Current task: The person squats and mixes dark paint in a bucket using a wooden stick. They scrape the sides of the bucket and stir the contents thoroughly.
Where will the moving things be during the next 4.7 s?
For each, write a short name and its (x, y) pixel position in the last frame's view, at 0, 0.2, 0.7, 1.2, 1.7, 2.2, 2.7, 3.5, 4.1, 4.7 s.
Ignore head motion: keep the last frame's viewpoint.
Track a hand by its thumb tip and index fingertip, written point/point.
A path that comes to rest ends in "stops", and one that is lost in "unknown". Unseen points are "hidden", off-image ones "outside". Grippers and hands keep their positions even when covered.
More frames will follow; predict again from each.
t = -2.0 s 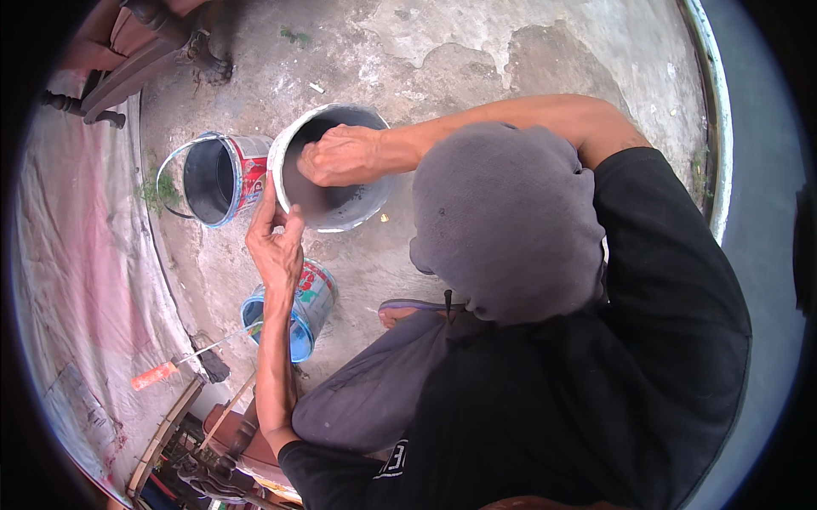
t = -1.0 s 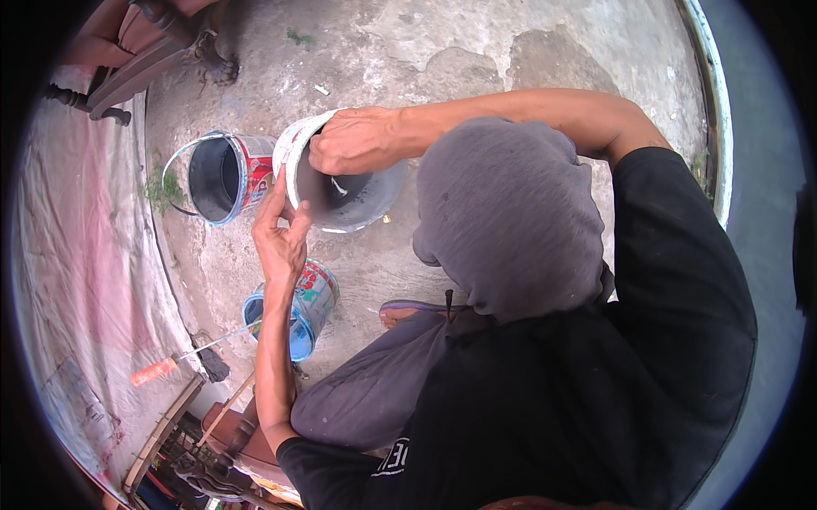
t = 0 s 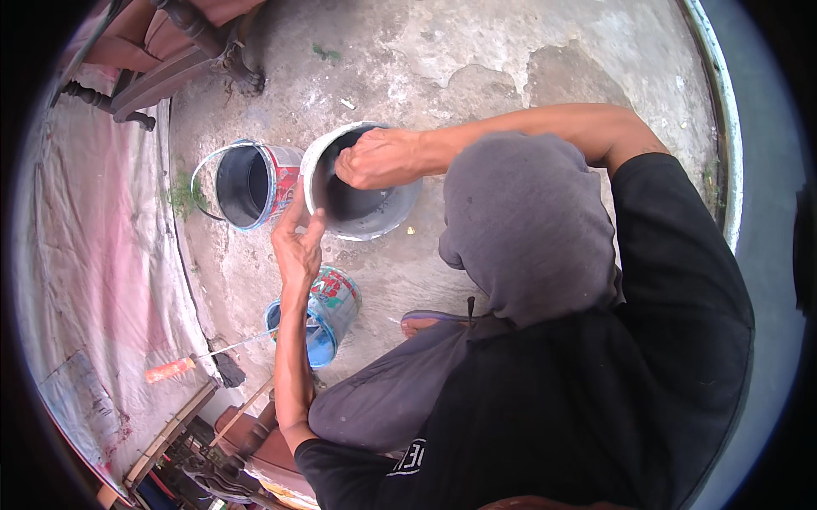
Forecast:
white paint bucket with gray interior: (361, 182) (360, 180) (354, 185) (350, 201) (350, 204) (349, 201) (347, 190) (359, 188) stops
paint-stained stirring brush: (332, 166) (335, 167) (343, 171) (339, 174) (344, 170) (358, 172) (352, 172) (351, 191) (350, 204) (350, 183)
left hand: (320, 213)/(303, 181) (322, 211)/(303, 179) (323, 216)/(303, 179) (306, 215)/(300, 183) (319, 230)/(291, 211) (318, 227)/(302, 214) (307, 209)/(293, 185) (311, 207)/(300, 180) (312, 205)/(298, 175) (314, 202)/(301, 172)
right hand: (364, 173)/(357, 163) (359, 185)/(351, 175) (371, 172)/(367, 165) (368, 166)/(357, 159) (367, 166)/(356, 156) (382, 167)/(375, 159) (383, 167)/(375, 156) (353, 197)/(348, 186) (375, 198)/(370, 190) (360, 185)/(354, 177)

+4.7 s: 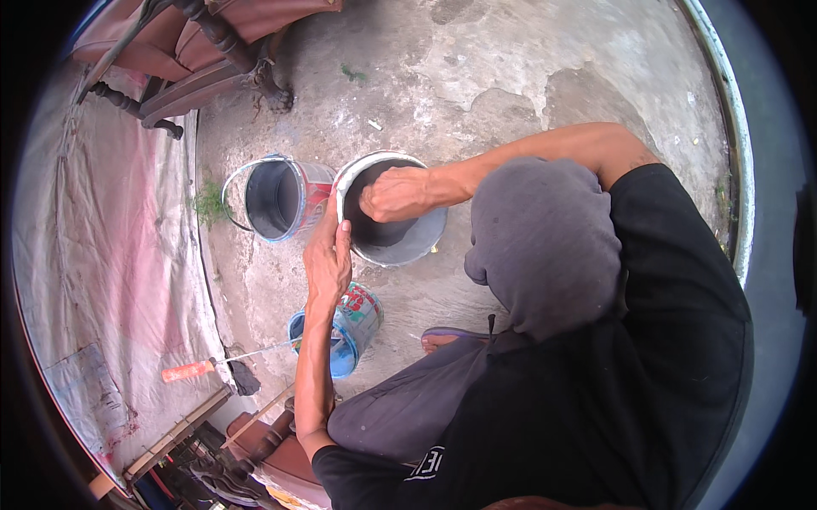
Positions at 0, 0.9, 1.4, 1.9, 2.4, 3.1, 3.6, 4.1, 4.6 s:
white paint bucket with gray interior: (389, 209) (391, 203) (389, 187) (379, 214) (377, 215) (380, 218) (383, 219) (383, 213) (382, 210)
paint-stained stirring brush: (379, 204) (382, 168) (378, 153) (377, 181) (354, 202) (366, 221) (374, 235) (369, 226) (364, 217)
left hand: (345, 220)/(333, 191) (359, 200)/(346, 168) (380, 229)/(375, 233) (351, 250)/(349, 248) (342, 248)/(342, 246) (347, 252)/(341, 241) (349, 248)/(340, 237) (351, 238)/(337, 235) (348, 235)/(334, 238)
right hand: (388, 207)/(382, 198) (400, 164)/(384, 160) (397, 148)/(381, 140) (400, 181)/(393, 171) (388, 200)/(383, 195) (382, 238)/(377, 229) (393, 226)/(389, 219) (381, 218)/(374, 209) (393, 211)/(391, 205)

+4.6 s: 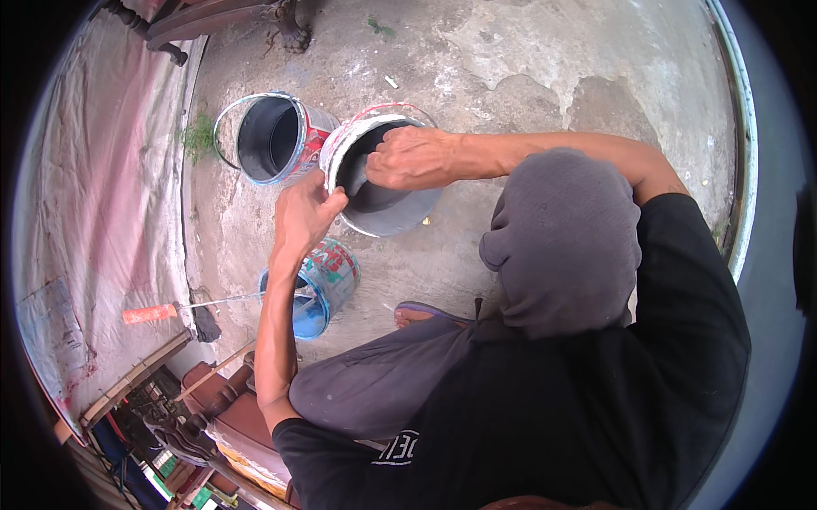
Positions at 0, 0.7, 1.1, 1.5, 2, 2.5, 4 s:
white paint bucket with gray interior: (382, 172) (378, 167) (379, 167) (384, 182) stops
paint-stained stirring brush: (361, 176) (379, 130) (381, 129) (389, 147) (354, 166) hidden (362, 185)
left hand: (341, 192)/(325, 193) (372, 191)/(346, 207) (362, 196)/(350, 207) (345, 195)/(334, 200) (336, 192)/(327, 211) (333, 202)/(330, 202) (343, 197)/(332, 203)
right hand: (394, 175)/(393, 169) (400, 126)/(381, 118) (404, 125)/(387, 117) (420, 148)/(407, 136) (385, 171)/(376, 162) (372, 205)/(370, 196) (392, 189)/(390, 179)

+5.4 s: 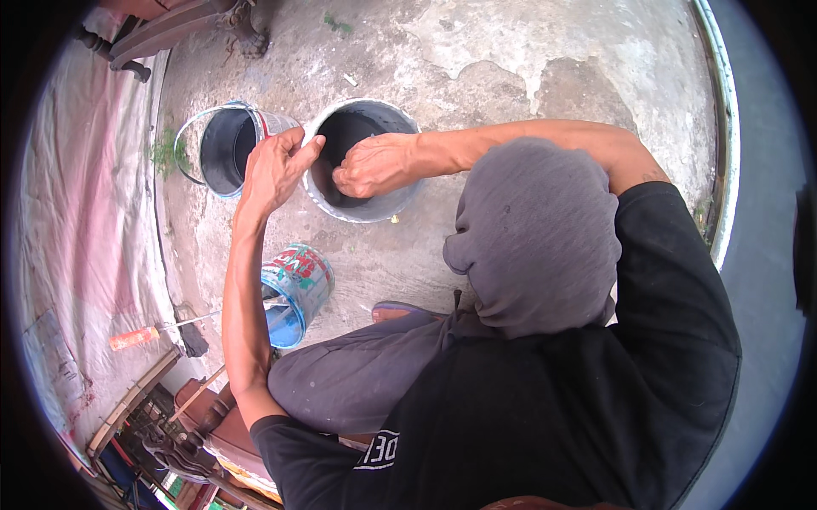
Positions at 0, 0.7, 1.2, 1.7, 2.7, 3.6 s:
white paint bucket with gray interior: (363, 161) (360, 170) (353, 175) (345, 179) (333, 221) (334, 217)
paint-stained stirring brush: hidden (345, 153) (339, 148) (333, 154) (292, 215) (309, 221)
left hand: (319, 139)/(287, 158) (316, 157)/(301, 175) (311, 175)/(301, 195) (300, 186)/(296, 201) (323, 263)/(331, 287) (294, 227)/(292, 239)
right hand: (362, 181)/(360, 174) (376, 143)/(377, 136) (357, 140)/(353, 125) (351, 146)/(349, 133) (312, 206)/(297, 193) (334, 214)/(329, 208)

